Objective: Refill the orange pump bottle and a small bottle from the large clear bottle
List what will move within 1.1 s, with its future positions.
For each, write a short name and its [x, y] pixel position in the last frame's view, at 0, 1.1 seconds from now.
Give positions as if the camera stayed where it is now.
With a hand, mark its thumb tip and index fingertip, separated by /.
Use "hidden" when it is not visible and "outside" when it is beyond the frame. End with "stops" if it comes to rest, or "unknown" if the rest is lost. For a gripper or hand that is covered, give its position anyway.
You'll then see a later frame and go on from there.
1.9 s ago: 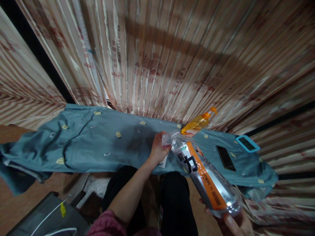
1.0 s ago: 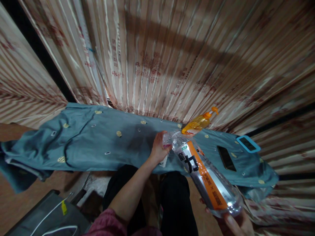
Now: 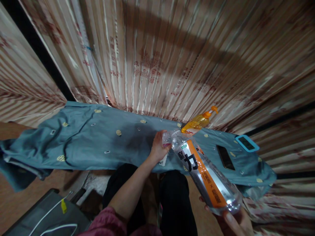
right hand: [223, 206]/[222, 183] [221, 203]/[216, 186]

